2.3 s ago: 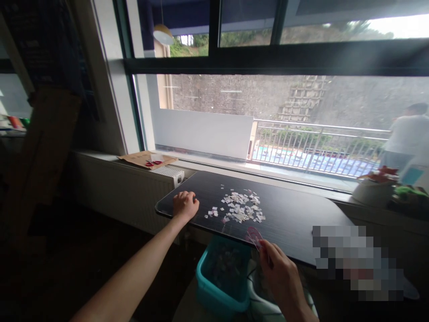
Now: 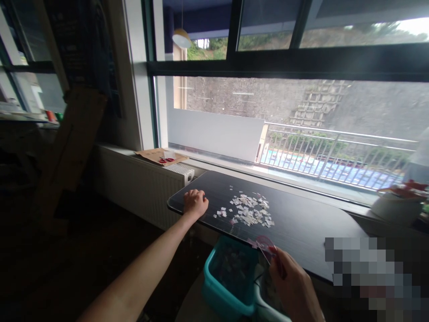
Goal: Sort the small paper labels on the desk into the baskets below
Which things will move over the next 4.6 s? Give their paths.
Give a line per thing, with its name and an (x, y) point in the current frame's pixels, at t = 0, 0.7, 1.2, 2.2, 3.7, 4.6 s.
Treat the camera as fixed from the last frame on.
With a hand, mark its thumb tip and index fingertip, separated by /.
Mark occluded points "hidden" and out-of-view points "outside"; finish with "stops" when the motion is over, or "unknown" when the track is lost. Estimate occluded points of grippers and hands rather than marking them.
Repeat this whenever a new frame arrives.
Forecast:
pink transparent protractor: (265, 247) (246, 225) (243, 224) (249, 232) (249, 228) (244, 223)
right hand: (275, 258)/(268, 250) (256, 235)/(249, 228) (253, 231)/(246, 226) (259, 237)/(253, 233) (258, 234)/(254, 233) (252, 225)/(248, 227)

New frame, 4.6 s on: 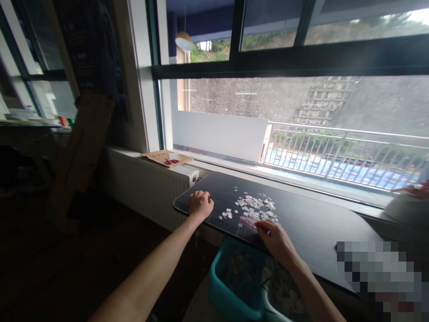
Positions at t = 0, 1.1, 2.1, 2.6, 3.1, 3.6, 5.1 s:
pink transparent protractor: (250, 224) (246, 234) (267, 217) (262, 224) (258, 220) (255, 220) (259, 225)
right hand: (259, 227)/(255, 228) (256, 234)/(252, 237) (273, 226)/(270, 224) (271, 231)/(266, 229) (269, 228)/(264, 227) (265, 227)/(259, 226) (270, 230)/(264, 228)

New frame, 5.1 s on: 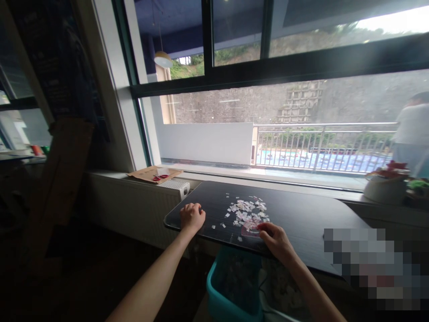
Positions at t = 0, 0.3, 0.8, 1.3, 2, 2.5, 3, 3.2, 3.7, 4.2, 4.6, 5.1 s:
pink transparent protractor: (251, 229) (249, 232) (248, 235) (232, 221) (234, 224) (231, 232) (236, 237) (236, 233) (233, 220) (231, 221) (224, 222) (240, 225)
right hand: (262, 232)/(256, 231) (260, 235)/(254, 235) (259, 236)/(253, 237) (242, 225)/(237, 224) (243, 229)/(239, 229) (242, 233)/(238, 233) (246, 238)/(241, 238) (244, 234)/(240, 234) (238, 222)/(235, 224) (235, 223)/(232, 225) (232, 225)/(230, 229) (247, 227)/(244, 228)

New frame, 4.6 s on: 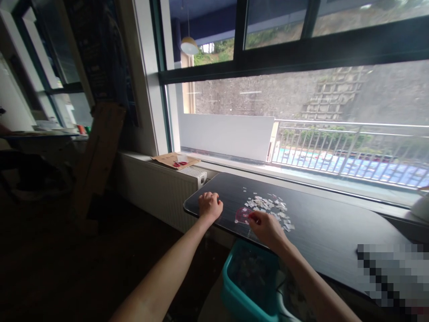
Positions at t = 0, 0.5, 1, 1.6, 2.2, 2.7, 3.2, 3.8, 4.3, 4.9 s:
pink transparent protractor: (243, 216) (259, 222) (266, 219) (271, 238) (269, 239) (258, 220) (264, 222) (263, 220) (262, 221) (279, 228)
right hand: (252, 220)/(248, 223) (268, 225)/(263, 225) (275, 227)/(270, 226) (282, 241)/(277, 240) (280, 244)/(275, 243) (267, 225)/(262, 226) (273, 229)/(269, 230) (274, 228)/(268, 223) (275, 227)/(270, 224) (289, 231)/(283, 227)

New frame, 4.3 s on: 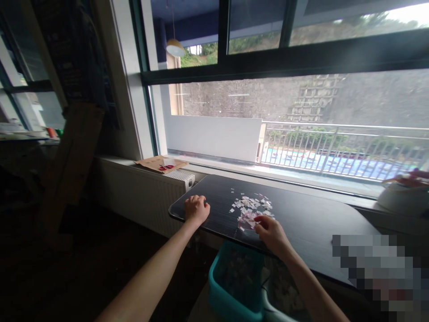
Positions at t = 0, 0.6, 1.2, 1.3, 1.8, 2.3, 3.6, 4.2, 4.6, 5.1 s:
pink transparent protractor: (248, 220) (264, 226) (273, 219) (273, 220) (281, 223) (280, 223) (291, 226) (286, 230) (283, 230) (288, 228)
left hand: (206, 203)/(206, 202) (206, 203)/(206, 202) (230, 211)/(231, 209) (236, 213)/(238, 211) (224, 211)/(225, 209) (255, 226)/(258, 224) (227, 209)/(228, 206) stops
right hand: (260, 225)/(255, 223) (272, 228)/(268, 225) (282, 223)/(279, 218) (282, 223)/(278, 218) (291, 226)/(286, 222) (289, 226)/(284, 223) (301, 229)/(295, 226) (296, 233)/(289, 230) (295, 234)/(288, 230) (298, 231)/(292, 228)

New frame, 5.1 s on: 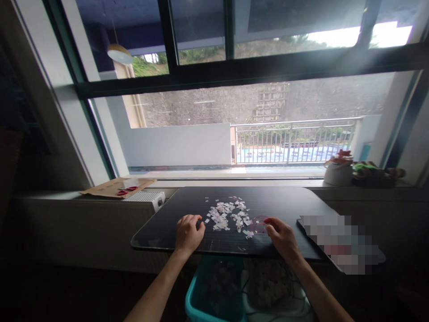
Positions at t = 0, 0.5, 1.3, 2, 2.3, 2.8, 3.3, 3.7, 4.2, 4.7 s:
pink transparent protractor: (259, 225) (265, 229) (263, 229) (275, 244) (278, 246) (254, 247) (250, 243) (253, 222) (255, 226) (263, 227)
small clump of paper labels: (249, 233) (257, 242) (265, 253) (267, 255) (268, 259) hidden hidden hidden hidden hidden
small clump of paper labels: hidden hidden hidden hidden hidden hidden hidden (247, 222) (245, 232) (250, 236)
right hand: (268, 226)/(263, 224) (273, 228)/(269, 228) (272, 231)/(267, 227) (283, 242)/(278, 239) (289, 246)/(284, 243) (263, 251)/(258, 246) (259, 250)/(254, 245) (259, 222)/(256, 219) (264, 226)/(259, 223) (271, 229)/(267, 226)

